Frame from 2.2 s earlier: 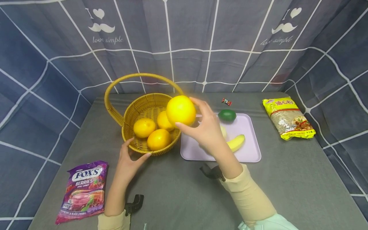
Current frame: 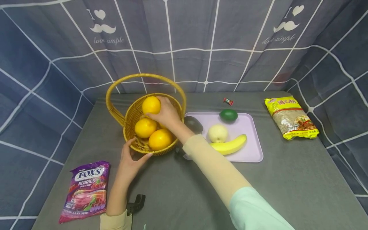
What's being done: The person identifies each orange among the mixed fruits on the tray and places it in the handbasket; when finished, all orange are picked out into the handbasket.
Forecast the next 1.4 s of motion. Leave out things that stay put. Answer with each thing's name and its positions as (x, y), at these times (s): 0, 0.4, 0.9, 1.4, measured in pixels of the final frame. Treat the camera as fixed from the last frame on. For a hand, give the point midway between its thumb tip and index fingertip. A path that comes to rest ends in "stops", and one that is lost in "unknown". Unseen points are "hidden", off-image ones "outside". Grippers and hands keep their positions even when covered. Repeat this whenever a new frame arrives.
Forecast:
orange: (151, 107) (151, 107) (143, 113) (143, 113)

